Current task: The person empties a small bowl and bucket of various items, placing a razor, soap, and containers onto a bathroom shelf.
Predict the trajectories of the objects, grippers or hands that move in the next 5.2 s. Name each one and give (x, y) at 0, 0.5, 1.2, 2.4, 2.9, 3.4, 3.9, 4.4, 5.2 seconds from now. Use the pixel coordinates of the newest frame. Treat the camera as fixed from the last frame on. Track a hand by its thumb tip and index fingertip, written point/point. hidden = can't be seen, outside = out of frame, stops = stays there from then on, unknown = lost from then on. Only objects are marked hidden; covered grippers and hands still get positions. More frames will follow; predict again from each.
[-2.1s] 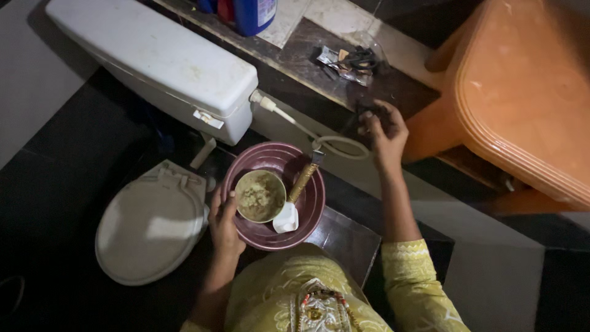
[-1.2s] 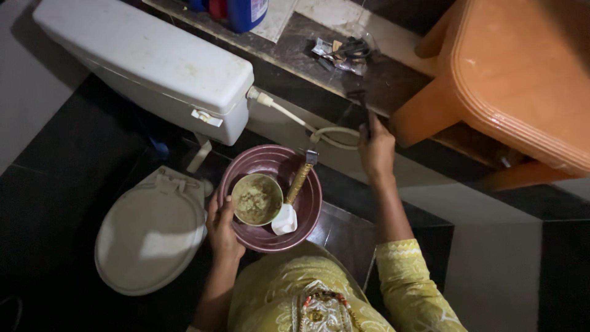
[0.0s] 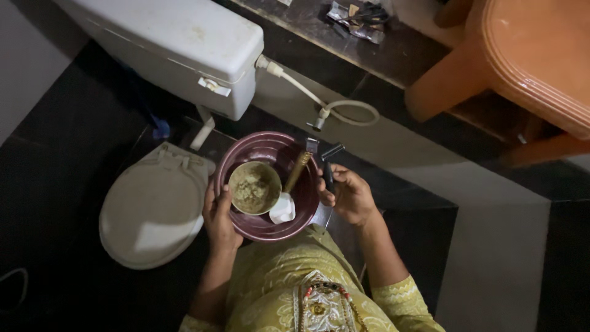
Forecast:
maroon plastic basin: (267, 186) (271, 189) (271, 190) (271, 190) (271, 190) (272, 190) (272, 190) (281, 188) (281, 192)
small mint green bowl: (254, 187) (257, 190) (257, 190) (257, 190) (258, 191) (257, 191) (257, 191) (268, 190) (268, 194)
black razor: (327, 168) (337, 175) (337, 175) (334, 174) (333, 174) (337, 197) (340, 183) (340, 161) (314, 173)
gold hair trimmer: (300, 166) (303, 169) (304, 170) (303, 170) (303, 170) (304, 171) (305, 170) (316, 170) (313, 164)
small white container: (282, 209) (284, 212) (284, 212) (284, 212) (285, 213) (285, 213) (286, 212) (297, 210) (297, 215)
left hand: (226, 188)/(223, 170) (228, 190)/(226, 172) (230, 189)/(228, 173) (229, 189)/(227, 172) (229, 190)/(226, 174) (229, 190)/(227, 173) (227, 192)/(223, 173) (233, 196)/(234, 177) (235, 200)/(235, 181)
right hand: (338, 173)/(323, 173) (358, 169)/(327, 194) (352, 172)/(328, 191) (343, 174)/(332, 194) (341, 169)/(330, 186) (345, 201)/(341, 190) (348, 194)/(348, 185) (318, 169)/(345, 155) (317, 180)/(330, 168)

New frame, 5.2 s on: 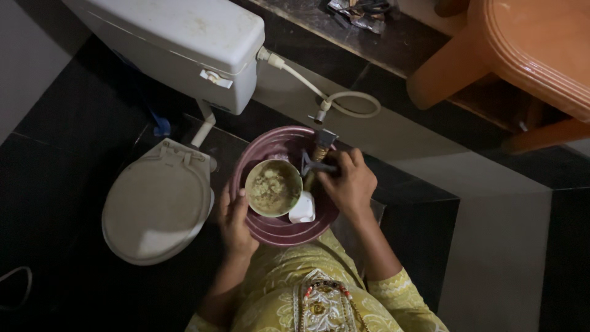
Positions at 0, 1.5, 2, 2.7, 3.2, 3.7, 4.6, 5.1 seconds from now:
maroon plastic basin: (286, 185) (295, 190) (294, 188) (296, 190) (295, 192) (297, 192) (296, 184) (292, 177)
black razor: (318, 166) (292, 199) (292, 197) (293, 200) (294, 201) (296, 201) (295, 194) (291, 185)
gold hair trimmer: (318, 157) (344, 162) (348, 175) (343, 175) (348, 179) (345, 193) (349, 166) (365, 149)
small white container: (302, 208) (307, 218) (306, 217) (307, 218) (308, 220) (309, 220) (308, 211) (308, 202)
left hand: (240, 193)/(239, 175) (253, 188)/(252, 172) (251, 187)/(250, 171) (253, 187)/(252, 170) (252, 188)/(253, 172) (254, 189)/(253, 171) (249, 182)/(249, 167) (249, 184)/(237, 157)
right hand: (322, 172)/(334, 160) (353, 160)/(345, 146) (390, 147)/(344, 173) (370, 165)/(337, 182) (354, 181)/(340, 190) (353, 204)/(337, 194) (342, 178)/(352, 155) (366, 164)/(375, 146)

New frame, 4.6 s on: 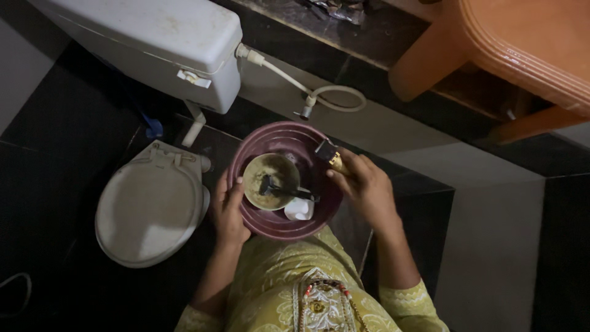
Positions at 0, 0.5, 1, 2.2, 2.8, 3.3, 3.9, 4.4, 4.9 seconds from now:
maroon plastic basin: (286, 181) (282, 174) (287, 162) (304, 150) (303, 150) (300, 151) stops
small mint green bowl: (271, 182) (268, 174) (274, 161) (292, 149) (329, 123) (296, 145) (289, 138) stops
black razor: (285, 191) (281, 182) (289, 171) (302, 160) (329, 135) (300, 151) (296, 147) (289, 150) (296, 151)
gold hair trimmer: (336, 161) (352, 145) (371, 144) (328, 131) (372, 118) (336, 133) (328, 154) (323, 166) (333, 165)
small white container: (299, 207) (299, 199) (305, 184) (317, 178) (317, 171) (316, 176) stops
left hand: (238, 180)/(238, 165) (238, 182)/(226, 155) (244, 171)/(235, 143) (263, 149)/(256, 128) (261, 146)/(257, 127) (259, 146)/(255, 127) (253, 144)/(248, 124) stops
right hand: (330, 174)/(340, 151) (353, 160)/(361, 141) (353, 154)/(359, 141) (324, 142)/(333, 130) (361, 132)/(369, 121) (328, 144)/(337, 129) (328, 164)/(335, 150) (329, 176)/(329, 157) (332, 171)/(337, 155)

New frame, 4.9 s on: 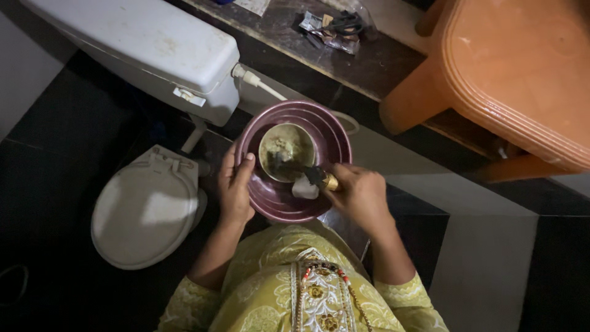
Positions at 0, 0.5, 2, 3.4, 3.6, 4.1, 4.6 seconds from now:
maroon plastic basin: (293, 161) (286, 162) (291, 161) (280, 123) (278, 120) (273, 121) (271, 120)
small mint green bowl: (286, 152) (281, 154) (283, 152) (271, 113) (270, 110) (265, 111) (263, 110)
black razor: (290, 165) (289, 163) (292, 161) (280, 120) (279, 117) stops
gold hair trimmer: (325, 180) (351, 156) (333, 140) (277, 1) (270, 6) (269, 10) (269, 5)
small white container: (305, 188) (303, 188) (307, 183) (296, 141) (296, 138) (292, 138) (290, 138)
left hand: (249, 157)/(246, 137) (241, 157)/(239, 140) (250, 159)/(242, 142) (235, 116)/(235, 108) (234, 116)/(233, 106) (229, 118)/(226, 108) (226, 118)/(221, 106)
right hand: (325, 186)/(330, 171) (343, 172)/(356, 147) (346, 161)/(344, 136) (299, 38)/(297, 26) (289, 43)/(289, 31) (292, 45)/(293, 30) (293, 45)/(294, 30)

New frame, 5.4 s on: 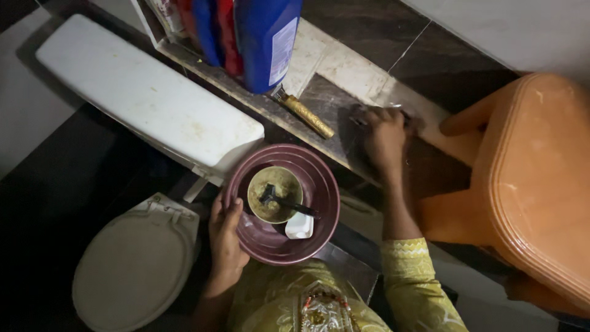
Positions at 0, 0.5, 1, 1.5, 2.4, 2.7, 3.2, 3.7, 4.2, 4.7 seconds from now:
maroon plastic basin: (281, 204) (287, 202) (294, 205) (294, 204) (294, 203) (293, 204) (288, 199) (291, 200) (287, 204) (286, 208)
small mint green bowl: (275, 195) (279, 192) (287, 195) (288, 194) (292, 190) (288, 192) (285, 187) (289, 184) (287, 187) (285, 190)
black razor: (286, 203) (290, 201) (299, 204) (300, 199) (323, 188) (322, 182) (321, 187) (324, 185) (334, 106) (308, 91)
plastic packet with scissors and sachets: (392, 117) (419, 141) stops
left hand: (238, 200)/(233, 183) (242, 201)/(238, 183) (250, 199)/(246, 181) (255, 196)/(250, 181) (251, 200)/(248, 184) (249, 199)/(245, 183) (245, 199)/(239, 180) (246, 198)/(241, 179) (242, 201)/(237, 183) (239, 205)/(234, 185)
right hand: (372, 127)/(363, 116) (360, 158)/(358, 148) (361, 178)/(361, 168) (314, 208)/(312, 190) (349, 209)/(339, 197) (354, 202)/(344, 182) (347, 201)/(344, 186) (356, 196)/(349, 185) (354, 130)/(357, 128) (328, 118)/(323, 107)

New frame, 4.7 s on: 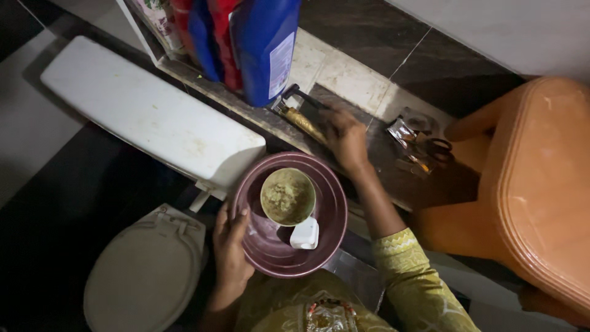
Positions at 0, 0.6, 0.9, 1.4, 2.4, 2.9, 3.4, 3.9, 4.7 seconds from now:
maroon plastic basin: (289, 214) (291, 213) (296, 211) (306, 213) (304, 221) (301, 222) (298, 221) (297, 218) (294, 215)
small mint green bowl: (288, 196) (291, 196) (296, 195) (302, 195) (308, 206) (328, 216) (331, 207) (355, 143) (315, 60)
small white container: (304, 233) (307, 233) (312, 232) (317, 233) (313, 245) (304, 247) (307, 241) (306, 237) (303, 234)
left hand: (243, 213)/(237, 193) (246, 211)/(242, 193) (253, 210)/(247, 192) (260, 212)/(255, 193) (261, 217)/(260, 199) (261, 218)/(258, 199) (256, 215)/(253, 196) (253, 213)/(251, 196) (248, 213)/(247, 195)
right hand: (329, 123)/(324, 112) (336, 131)/(331, 119) (341, 203)/(330, 188) (315, 248)/(320, 212) (324, 231)/(322, 225) (361, 213)/(357, 215) (356, 209)/(352, 210) (387, 151)/(384, 154) (345, 75)/(344, 70)

